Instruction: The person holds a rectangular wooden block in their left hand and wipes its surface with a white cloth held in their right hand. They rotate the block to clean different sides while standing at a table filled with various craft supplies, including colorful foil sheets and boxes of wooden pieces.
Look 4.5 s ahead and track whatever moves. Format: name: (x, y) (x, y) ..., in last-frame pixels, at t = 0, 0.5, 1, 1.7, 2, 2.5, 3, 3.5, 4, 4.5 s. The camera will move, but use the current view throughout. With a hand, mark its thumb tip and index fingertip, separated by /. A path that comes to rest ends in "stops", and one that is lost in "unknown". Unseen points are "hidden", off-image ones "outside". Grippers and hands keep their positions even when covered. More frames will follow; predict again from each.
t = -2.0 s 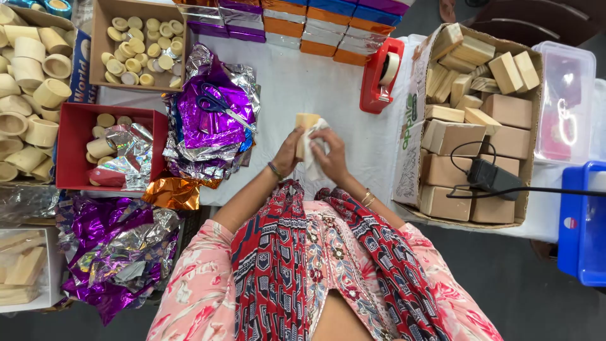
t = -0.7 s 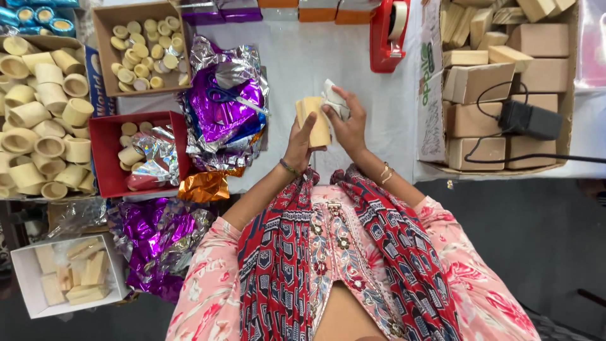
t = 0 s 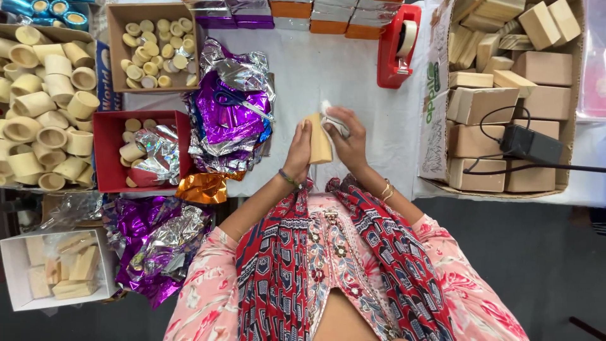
rectangular wooden block: (318, 139) (309, 125) (317, 131) (317, 125) (313, 127) (313, 114) (316, 122) (313, 111) (319, 123) (320, 116)
white cloth: (333, 119) (318, 138) (329, 103) (326, 97) (322, 110) (316, 132) (326, 96) (315, 121) (330, 103) (321, 118)
left hand: (305, 123)/(314, 116) (293, 110)/(315, 113) (302, 108)/(323, 117) (301, 104)/(321, 109) (298, 104)/(318, 112) (298, 101)/(317, 99) (303, 101)/(321, 105) (297, 94)/(319, 102) (306, 101)/(325, 109) (305, 98)/(324, 105)
right hand: (327, 124)/(329, 112) (319, 149)/(315, 138) (329, 114)/(326, 100) (327, 106)/(322, 91) (324, 122)/(321, 111) (318, 142)/(311, 132) (329, 106)/(322, 92) (320, 134)/(313, 121) (340, 113)/(328, 96) (325, 126)/(320, 119)

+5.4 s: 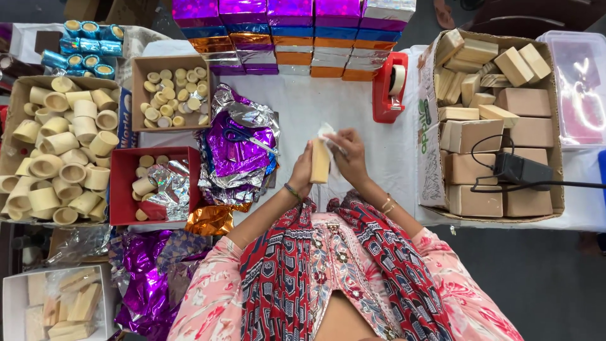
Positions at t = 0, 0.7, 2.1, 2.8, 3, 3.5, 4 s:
rectangular wooden block: (320, 161) (323, 165) (316, 148) (321, 144) (325, 150) (319, 142) (322, 151)
white cloth: (328, 135) (334, 148) (327, 143) (327, 155) (337, 143) (324, 157) (333, 137)
left hand: (308, 142)/(324, 149) (313, 149)/(321, 151) (312, 141)/(326, 142) (309, 136)/(314, 126) (319, 136)/(323, 128) (308, 132)/(318, 128) (313, 135)/(329, 133)
right hand: (332, 147)/(325, 135) (331, 151)/(329, 141) (329, 153)/(324, 145) (329, 162)/(325, 152) (335, 145)/(334, 131) (327, 166)/(320, 158) (331, 138)/(332, 123)

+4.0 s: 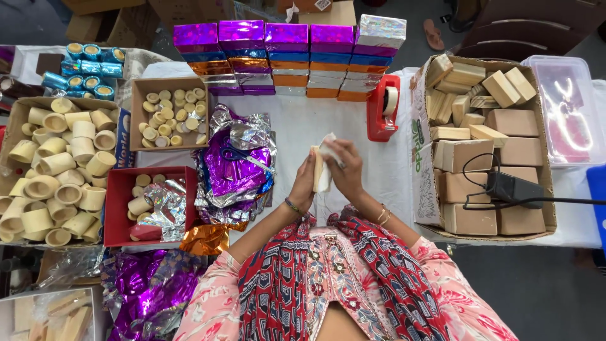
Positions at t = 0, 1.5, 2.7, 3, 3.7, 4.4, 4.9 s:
rectangular wooden block: (317, 169) (312, 159) (313, 162) (303, 153) (308, 155) (322, 171) (315, 159)
white cloth: (328, 154) (323, 156) (324, 143) (315, 161) (320, 163) (328, 146) (327, 160)
left hand: (309, 153)/(325, 151) (315, 154)/(314, 151) (316, 155)/(311, 148) (303, 149)/(299, 143) (307, 150)/(305, 143) (321, 155)/(318, 149) (320, 150)/(317, 146)
right hand: (326, 156)/(327, 141) (323, 152)/(330, 129) (329, 147)/(328, 130) (315, 167)/(317, 150) (318, 171)/(322, 152) (332, 145)/(337, 129) (330, 156)/(329, 142)

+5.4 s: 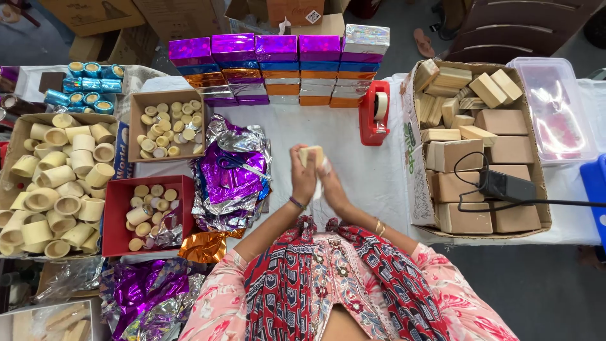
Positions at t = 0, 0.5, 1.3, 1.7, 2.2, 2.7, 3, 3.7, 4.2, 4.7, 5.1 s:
rectangular wooden block: (312, 158) (329, 187) (303, 159) (306, 164) (317, 199) (318, 206) (316, 200) (311, 197) (312, 173) (294, 156) (293, 161)
white cloth: (321, 173) (341, 156) (316, 178) (314, 184) (324, 188) (322, 193) (319, 187) (315, 183) (319, 159) (308, 168) (304, 175)
left hand: (312, 151)/(307, 146) (331, 186)/(326, 166) (300, 148)/(297, 141) (302, 153)/(300, 147) (320, 160)/(303, 138) (213, 78)/(227, 13) (214, 71)/(236, 15) (238, 66)/outside (305, 155)/(299, 142) (283, 148)/(289, 142) (283, 152)/(288, 147)
right hand: (322, 165)/(318, 153) (349, 141)/(337, 141) (315, 179)/(318, 158) (320, 174)/(322, 159) (324, 176)/(318, 169) (321, 181)/(314, 175) (318, 178)/(311, 172) (313, 173)/(308, 169) (322, 163)/(320, 155) (304, 173)/(310, 148) (304, 176)/(307, 154)

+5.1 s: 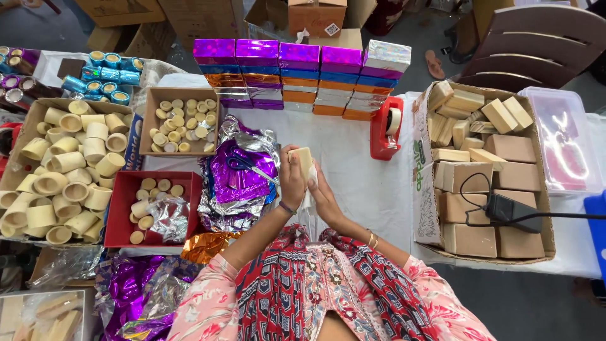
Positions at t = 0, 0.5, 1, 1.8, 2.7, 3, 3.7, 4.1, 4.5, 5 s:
rectangular wooden block: (301, 164) (313, 165) (317, 166) (316, 157) (317, 164) (316, 164) (321, 182) (327, 187) stops
white cloth: (311, 179) (320, 178) (325, 173) (331, 170) (325, 179) (323, 173) (326, 157) (330, 157) (326, 160) (325, 159)
left hand: (293, 154)/(298, 150) (311, 159)/(310, 155) (317, 159)/(315, 155) (320, 166)/(306, 144) (315, 163)/(307, 145) (311, 162)/(305, 149) (320, 169)/(313, 159) (323, 171)/(323, 166) stops
right hand: (311, 180)/(315, 159) (319, 175)/(320, 160) (324, 171)/(320, 161) (337, 172)/(332, 161) (327, 176)/(325, 166) (327, 171)/(327, 158) (329, 161)/(327, 147) (333, 160)/(335, 141) (326, 162)/(327, 146) (330, 158)/(319, 151)

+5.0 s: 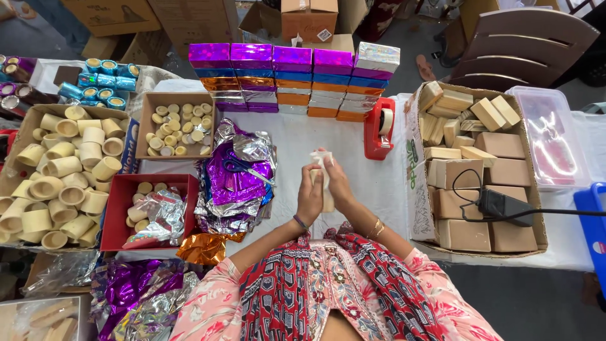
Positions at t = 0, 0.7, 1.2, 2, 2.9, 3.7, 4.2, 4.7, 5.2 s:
rectangular wooden block: (322, 189) (330, 184) (321, 182) (316, 180) (316, 176) (319, 177) (320, 185) (327, 166) (332, 192)
white cloth: (322, 161) (344, 152) (328, 156) (326, 163) (324, 168) (327, 165) (325, 161) (346, 152) (339, 161)
left hand: (319, 172)/(318, 167) (335, 189)/(325, 163) (319, 170)/(316, 160) (320, 171)/(313, 161) (316, 169)/(316, 164) (317, 160)/(319, 156) (318, 166)/(320, 165) (319, 174)/(309, 168) (339, 202)/(335, 190)
right hand: (326, 160)/(315, 153) (357, 151)/(347, 141) (332, 161)/(330, 146) (332, 162)/(335, 161) (326, 167)/(328, 149) (327, 164)/(335, 143) (327, 160)/(334, 140) (358, 145)/(357, 135) (354, 154)/(347, 147)

